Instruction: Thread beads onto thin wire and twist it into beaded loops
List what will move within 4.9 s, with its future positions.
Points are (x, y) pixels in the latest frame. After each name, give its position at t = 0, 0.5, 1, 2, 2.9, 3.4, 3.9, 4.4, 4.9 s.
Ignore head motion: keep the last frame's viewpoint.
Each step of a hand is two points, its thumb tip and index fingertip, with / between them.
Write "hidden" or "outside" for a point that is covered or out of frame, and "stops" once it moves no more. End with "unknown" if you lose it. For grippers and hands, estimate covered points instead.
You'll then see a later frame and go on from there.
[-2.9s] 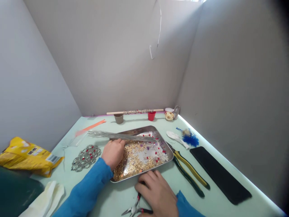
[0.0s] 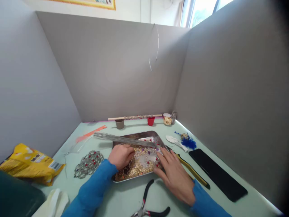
single thin silver wire: hidden hidden hidden (112, 130) (117, 127) (113, 125) (118, 125) (121, 127) (122, 127)
left hand: (134, 152)/(133, 154) (134, 153)/(131, 156) (132, 152)/(130, 155) (130, 139)/(131, 139) (132, 141)/(132, 141) (130, 140)/(132, 139) (132, 141)/(132, 140) stops

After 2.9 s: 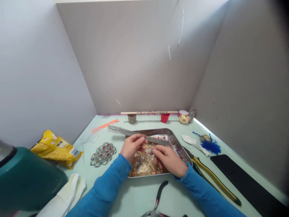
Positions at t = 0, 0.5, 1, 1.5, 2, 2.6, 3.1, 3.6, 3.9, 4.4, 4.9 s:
single thin silver wire: (131, 122) (127, 120) (131, 119) (134, 122) (135, 121) hidden hidden (148, 118) (148, 112) (145, 110) (202, 106)
left hand: (146, 138)/(145, 137) (145, 136)/(145, 135) (146, 138)/(146, 136) (147, 139)/(146, 138) (145, 138)/(144, 138) (142, 135)/(142, 133) (143, 137)/(143, 137) (145, 139)/(145, 139) (144, 136)/(144, 135) (143, 135)/(144, 133) (153, 147)/(156, 151)
right hand: (153, 150)/(153, 157) (152, 154)/(152, 157) (151, 155)/(152, 158) (151, 157)/(153, 161) (150, 160)/(153, 167) (162, 150)/(160, 152) (166, 145)/(161, 143) (170, 137)/(165, 138) (175, 149)/(173, 151) (167, 149)/(166, 147) (160, 131)/(160, 138)

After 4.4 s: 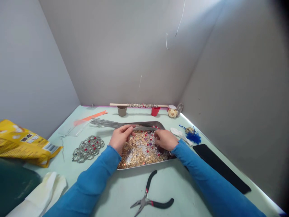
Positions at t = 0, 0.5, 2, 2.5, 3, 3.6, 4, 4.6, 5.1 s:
single thin silver wire: (138, 101) (197, 98) (167, 106) (168, 110) (173, 107) (179, 104) (184, 101) (190, 101) (195, 102)
left hand: (135, 127)/(136, 126) (145, 139)/(147, 143) (146, 155)/(149, 154) (140, 149)/(138, 150) (138, 149)/(138, 146) (145, 154)/(143, 140) (148, 158)/(138, 137) (153, 154)/(146, 135) (153, 154)/(144, 135)
right hand: (157, 140)/(156, 138) (153, 122)/(152, 130) (157, 129)/(158, 134) (154, 129)/(156, 135) (154, 126)/(155, 132) (159, 123)/(158, 130) (155, 125)/(155, 130) (160, 123)/(157, 129) (165, 122)/(160, 128)

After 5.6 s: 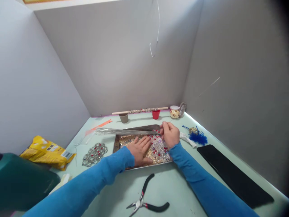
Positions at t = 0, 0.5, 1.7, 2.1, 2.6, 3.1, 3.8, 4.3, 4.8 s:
single thin silver wire: (190, 102) (189, 103) (186, 107) (185, 106) (184, 108) (184, 106) (183, 107) (180, 108) (180, 108)
left hand: (153, 161)/(151, 141) (154, 160)/(151, 140) (152, 161)/(159, 148) (149, 159)/(154, 147) (154, 159)/(159, 146) (151, 152)/(154, 144) (134, 161)/(141, 151) (130, 161)/(132, 156) (126, 150)/(127, 151)

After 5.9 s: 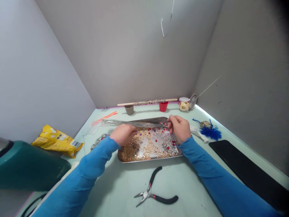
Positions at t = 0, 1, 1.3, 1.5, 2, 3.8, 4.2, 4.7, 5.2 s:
left hand: (136, 132)/(135, 135) (128, 147)/(127, 147) (133, 147)/(131, 148) (133, 149)/(132, 149) (152, 159)/(156, 152) unknown
right hand: (170, 115)/(168, 121) (169, 115)/(167, 121) (168, 115)/(167, 121) (168, 116)/(166, 121) (168, 116)/(166, 122) (159, 121)/(161, 127) (156, 125)/(160, 132) (158, 127)/(159, 133) unknown

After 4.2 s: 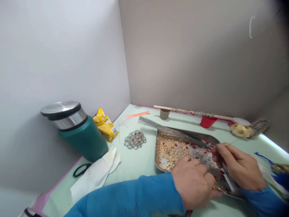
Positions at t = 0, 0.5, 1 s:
left hand: (224, 196)/(207, 180) (204, 165)/(205, 164) (205, 166)/(206, 169)

